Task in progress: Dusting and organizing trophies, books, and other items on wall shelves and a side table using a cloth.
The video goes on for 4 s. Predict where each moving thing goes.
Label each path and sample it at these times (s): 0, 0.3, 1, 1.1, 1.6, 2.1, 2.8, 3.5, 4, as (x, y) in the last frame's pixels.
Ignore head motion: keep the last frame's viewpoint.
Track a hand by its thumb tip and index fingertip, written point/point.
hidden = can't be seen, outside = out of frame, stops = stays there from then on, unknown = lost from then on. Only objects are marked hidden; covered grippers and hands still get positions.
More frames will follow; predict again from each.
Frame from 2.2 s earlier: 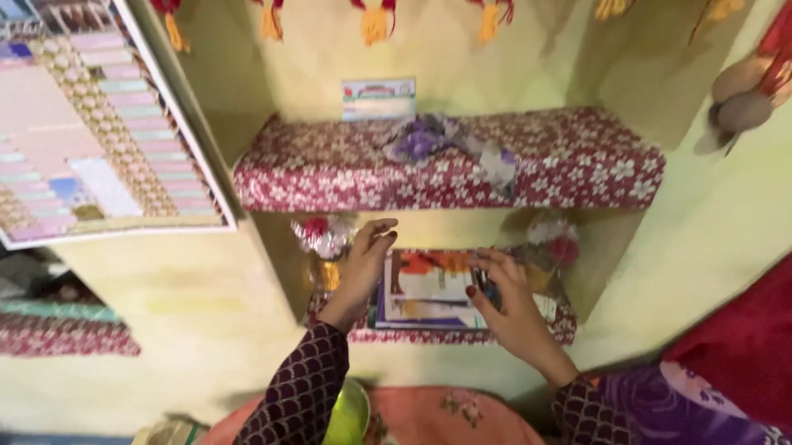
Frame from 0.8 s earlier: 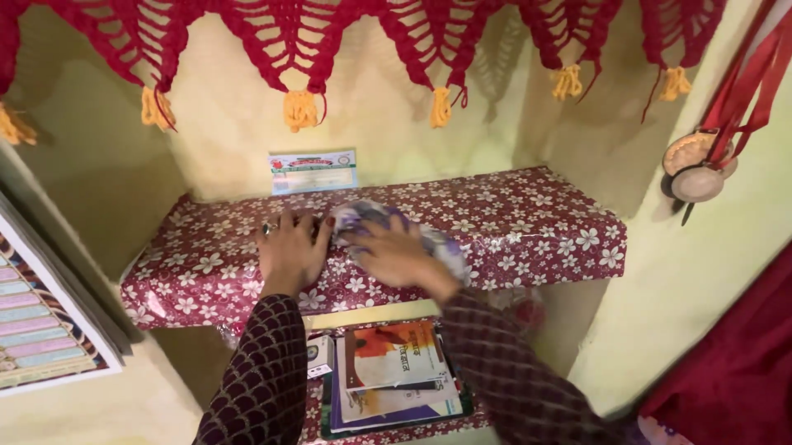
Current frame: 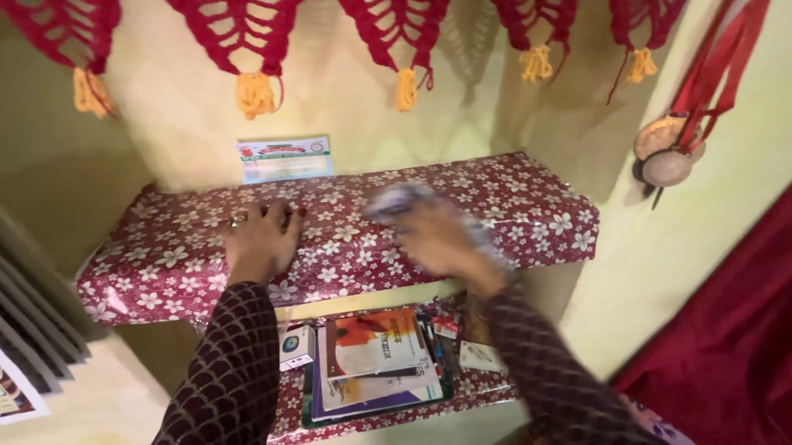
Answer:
purple and grey floral cloth: (427, 216) (373, 210) (515, 194) (447, 210) (427, 169) (558, 203) (396, 226) (402, 206) (364, 210)
left hand: (298, 209)/(278, 200) (293, 211)/(276, 202) (294, 214)/(275, 207) (294, 214)/(274, 203) (298, 215)/(275, 206) (294, 213)/(273, 203) (297, 213)/(275, 207) (304, 226)/(283, 206) (302, 227)/(282, 207)
right hand: (401, 233)/(381, 218) (364, 236)/(354, 220) (479, 204)/(464, 191) (410, 224)/(385, 212) (438, 176)/(443, 174) (562, 199)/(567, 192) (342, 223)/(342, 202) (367, 199)/(370, 187) (355, 206)/(355, 191)

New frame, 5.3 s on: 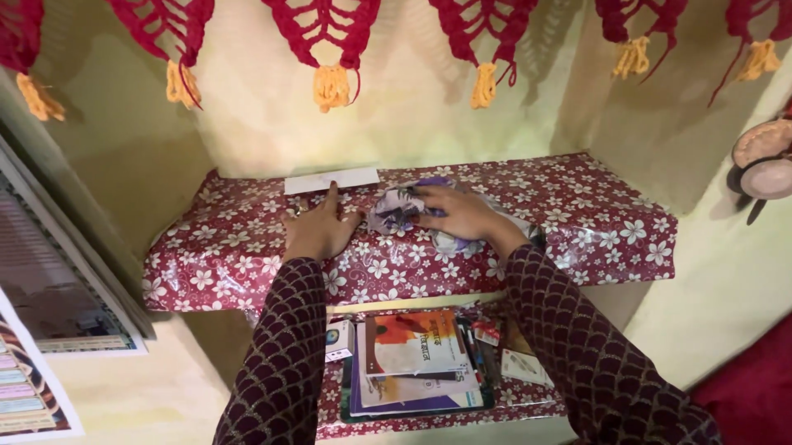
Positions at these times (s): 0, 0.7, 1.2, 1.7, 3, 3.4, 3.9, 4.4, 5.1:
purple and grey floral cloth: (427, 213) (442, 216) (422, 230) (426, 210) (423, 226) (415, 243) (506, 192) (437, 200) (466, 357)
small printed paper card: (330, 180) (301, 155) (142, 297) outside hidden hidden hidden hidden hidden
maroon floral shelf liner sheet: (406, 235) (406, 235) (406, 235) (436, 238) (418, 243) (427, 255) (429, 244) (425, 248) (422, 261)
left hand: (358, 210)/(332, 183) (342, 196)/(314, 152) (281, 255)/(243, 217) (263, 362)/(256, 314) (305, 283)/(295, 285) (324, 302)/(311, 273) (315, 245)/(308, 224) (316, 237)/(304, 213) (312, 293)/(333, 266)
right hand: (414, 223)/(409, 202) (413, 218)/(421, 197) (404, 270)/(388, 221) (411, 205)/(418, 204) (409, 261)/(414, 222) (369, 246)/(382, 220) (525, 214)/(532, 191) (446, 200)/(442, 197) (506, 266)/(499, 275)

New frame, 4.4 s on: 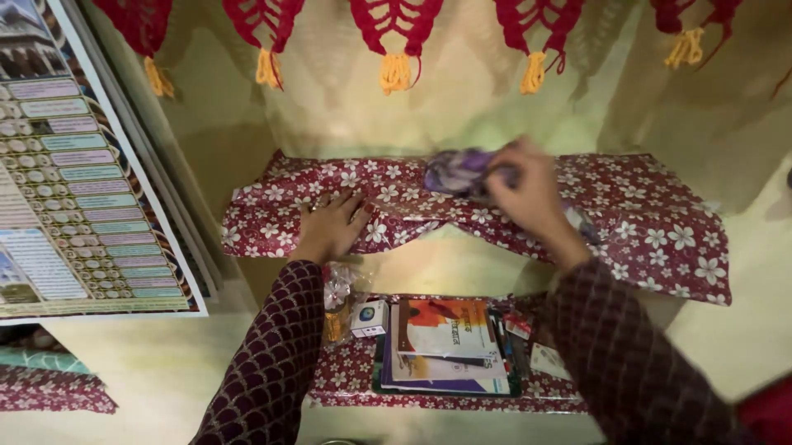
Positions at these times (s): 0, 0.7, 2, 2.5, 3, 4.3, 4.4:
purple and grey floral cloth: (483, 179) (499, 330) (505, 273) (512, 308) (486, 265) (478, 276) (476, 272)
maroon floral shelf liner sheet: (470, 213) (470, 217) (450, 215) (450, 214) (445, 214) (434, 216) (435, 217)
left hand: (370, 208)/(359, 189) (364, 255)/(384, 232) (407, 225)/(399, 205) (406, 221)/(396, 204) (401, 221)/(394, 205) (321, 171)/(309, 156) (314, 184)/(304, 184)
right hand: (491, 179)/(487, 177) (544, 246)/(536, 258) (501, 200)/(517, 187) (500, 201)/(517, 193) (444, 178)/(451, 153) (432, 181)/(434, 164) (431, 183)/(435, 159)

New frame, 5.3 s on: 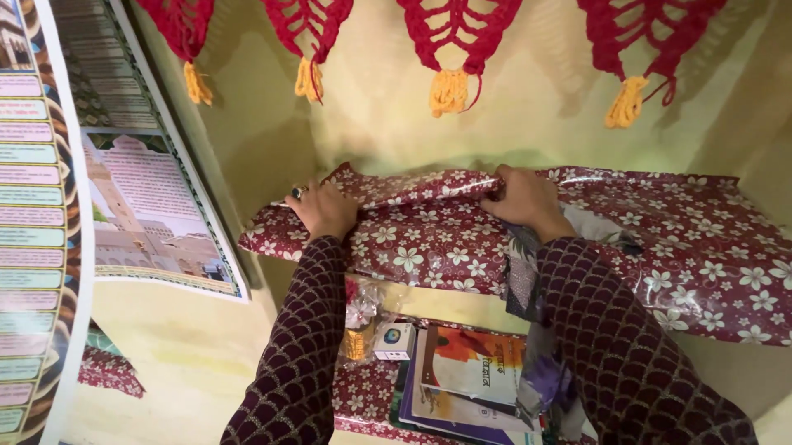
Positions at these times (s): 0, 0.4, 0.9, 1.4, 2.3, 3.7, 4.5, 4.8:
purple and grey floral cloth: (535, 315) (537, 314) (538, 316) (540, 320) (614, 351) (632, 348) (660, 352) (664, 346)
maroon floral shelf liner sheet: (495, 241) (490, 224) (501, 227) (501, 233) (502, 229) (516, 222) (507, 232) (510, 228)
left hand: (349, 198)/(331, 199) (342, 169)/(309, 153) (393, 201)/(395, 176) (397, 202)/(383, 185) (394, 196)/(374, 179) (376, 169)/(344, 152) (365, 191)/(349, 163) (357, 185)/(321, 170)
right hand: (483, 203)/(496, 183) (492, 179)/(508, 153) (473, 202)/(476, 181) (469, 201)/(472, 184) (644, 221)/(670, 228) (642, 209)/(681, 196) (652, 231)/(670, 202) (654, 210)/(690, 195)

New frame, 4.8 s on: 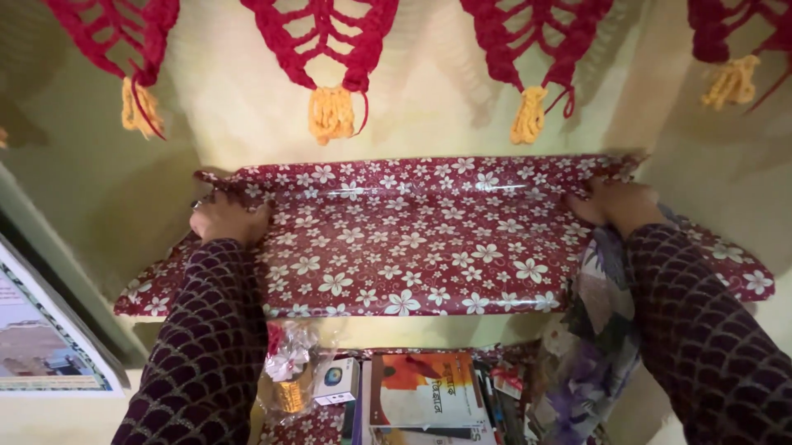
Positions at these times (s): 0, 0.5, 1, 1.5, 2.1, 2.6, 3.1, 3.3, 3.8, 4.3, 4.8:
purple and grey floral cloth: (594, 328) (592, 323) (431, 290) (462, 287) (441, 276) (607, 281) (601, 325) (596, 324) (633, 312) (633, 311) (503, 278)
maroon floral shelf liner sheet: (427, 237) (439, 231) (438, 231) (439, 231) (439, 231) (439, 231) (439, 231) (439, 231) (436, 232) (430, 219) (442, 220)
left hand: (271, 206)/(228, 195) (327, 224)/(297, 211) (327, 223)/(302, 201) (327, 219)/(301, 197) (374, 231)/(358, 207) (370, 235)/(354, 210) (350, 211)/(347, 205) (326, 257)/(318, 246) (227, 284)/(273, 247) (208, 295)/(245, 262) (353, 236)/(346, 221)
right hand: (568, 199)/(596, 181) (562, 191)/(596, 169) (366, 159)/(369, 140) (499, 234)/(508, 203) (368, 224)/(387, 217) (598, 207)/(596, 210) (549, 301)/(534, 239) (626, 277)/(599, 238) (629, 264)/(600, 226) (647, 275)/(606, 218) (470, 247)/(439, 207)

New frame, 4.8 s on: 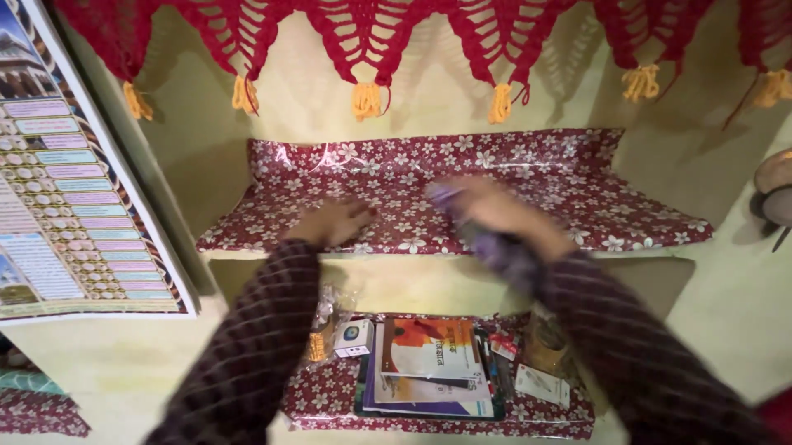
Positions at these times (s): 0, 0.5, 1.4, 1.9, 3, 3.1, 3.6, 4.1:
purple and grey floral cloth: (493, 241) (506, 267) (528, 265) (527, 263) (524, 267) (523, 270) (528, 262) (441, 282)
maroon floral shelf liner sheet: (443, 198) (443, 198) (443, 198) (444, 198) (453, 201) (453, 203) stops
left hand: (375, 212)/(369, 205) (383, 223)/(375, 203) (310, 229)/(294, 215) (221, 242)/(206, 219) (235, 251)/(257, 229) (246, 244)/(264, 230) (382, 249)/(376, 219) (387, 238)/(378, 215)
right hand: (465, 215)/(442, 187) (501, 210)/(516, 191) (509, 203)/(525, 182) (509, 197)/(525, 176) (514, 202)/(524, 181) (513, 205)/(524, 182) (511, 200)/(525, 184) (409, 232)/(410, 201)

